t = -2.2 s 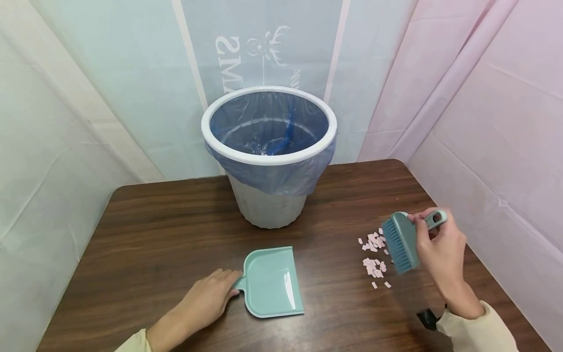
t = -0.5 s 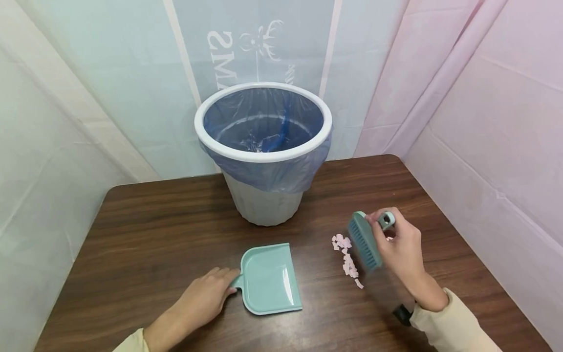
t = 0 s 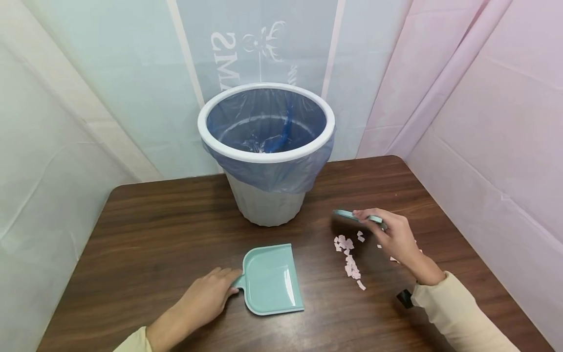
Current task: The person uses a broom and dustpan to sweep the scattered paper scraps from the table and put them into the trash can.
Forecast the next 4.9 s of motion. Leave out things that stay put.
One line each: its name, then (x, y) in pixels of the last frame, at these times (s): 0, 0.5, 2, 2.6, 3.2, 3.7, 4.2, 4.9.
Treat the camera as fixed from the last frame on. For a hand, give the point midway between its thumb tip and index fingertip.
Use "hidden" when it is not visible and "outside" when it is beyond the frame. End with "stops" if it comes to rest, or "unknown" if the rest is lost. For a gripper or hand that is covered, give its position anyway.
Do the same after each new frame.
teal hand brush: (356, 218) (351, 238) (359, 257) (374, 242) (370, 246) (349, 250) (332, 260) (306, 263)
pile of pink paper scraps: (349, 257) (350, 258) (353, 275) (349, 267) (349, 267) (342, 269) (323, 273) (302, 276)
right hand: (366, 222) (363, 240) (371, 243) (383, 228) (372, 241) (352, 246) (335, 246) (304, 247)

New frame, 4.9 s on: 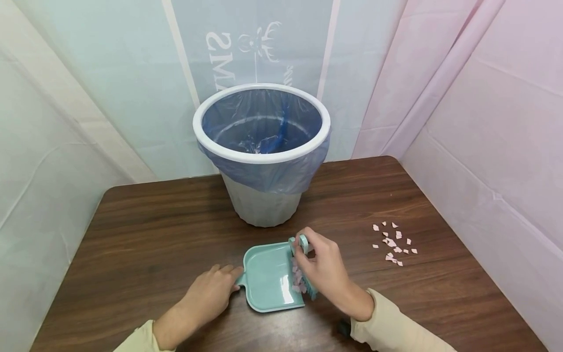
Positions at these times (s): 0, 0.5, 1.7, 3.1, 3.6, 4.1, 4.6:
teal hand brush: (303, 264) (296, 263) (298, 249) (312, 249) (343, 250) (368, 248) (372, 248)
pile of pink paper scraps: (298, 277) (286, 275) (280, 278) (280, 278) (280, 278) (280, 276) (273, 270)
right hand: (301, 247) (296, 245) (309, 235) (323, 231) (358, 228) (387, 225) (393, 225)

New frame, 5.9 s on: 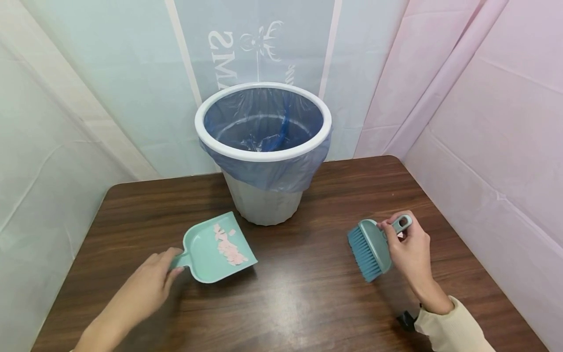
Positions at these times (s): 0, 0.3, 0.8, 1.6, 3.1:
teal plastic dustpan: (215, 249) (187, 232) (156, 206) (127, 152) hidden
pile of pink paper scraps: (228, 246) (204, 229) (175, 202) (150, 148) hidden
left hand: (183, 266) (155, 251) (119, 223) (81, 167) unknown

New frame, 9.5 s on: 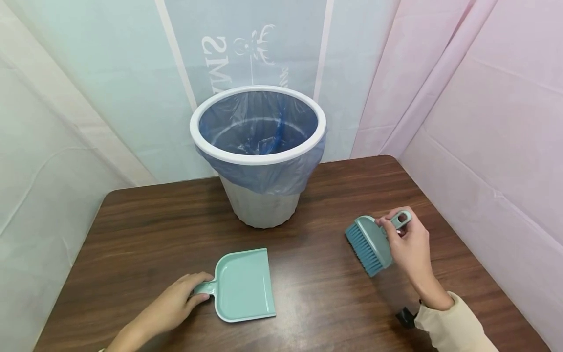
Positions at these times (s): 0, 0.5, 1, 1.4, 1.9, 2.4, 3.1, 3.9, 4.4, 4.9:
teal hand brush: (372, 242) (404, 206) (420, 211) (410, 221) (388, 226) (383, 238) (371, 219) (384, 238) (395, 234) (375, 243)
pile of pink paper scraps: hidden (392, 243) (392, 243) (391, 244) (384, 244) (371, 249) (367, 248) (368, 261) stops
right hand: (392, 220) (422, 191) (430, 204) (421, 211) (395, 214) (397, 216) (382, 217) (394, 225) (400, 228) (376, 234)

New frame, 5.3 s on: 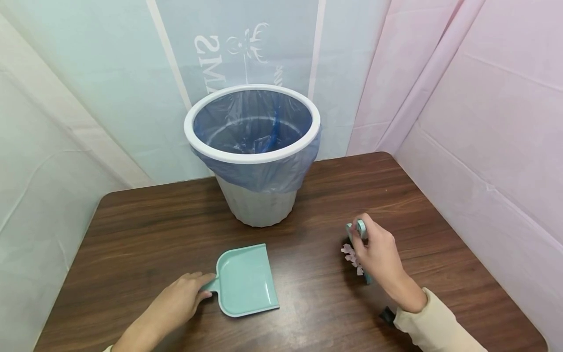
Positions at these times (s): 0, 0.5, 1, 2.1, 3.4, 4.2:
teal hand brush: (357, 244) (343, 250) (324, 247) (276, 251) (267, 253) (302, 250)
pile of pink paper scraps: (352, 258) (339, 264) (323, 267) (280, 278) (256, 280) (256, 280)
right hand: (359, 231) (342, 236) (321, 239) (271, 244) (274, 235) (310, 227)

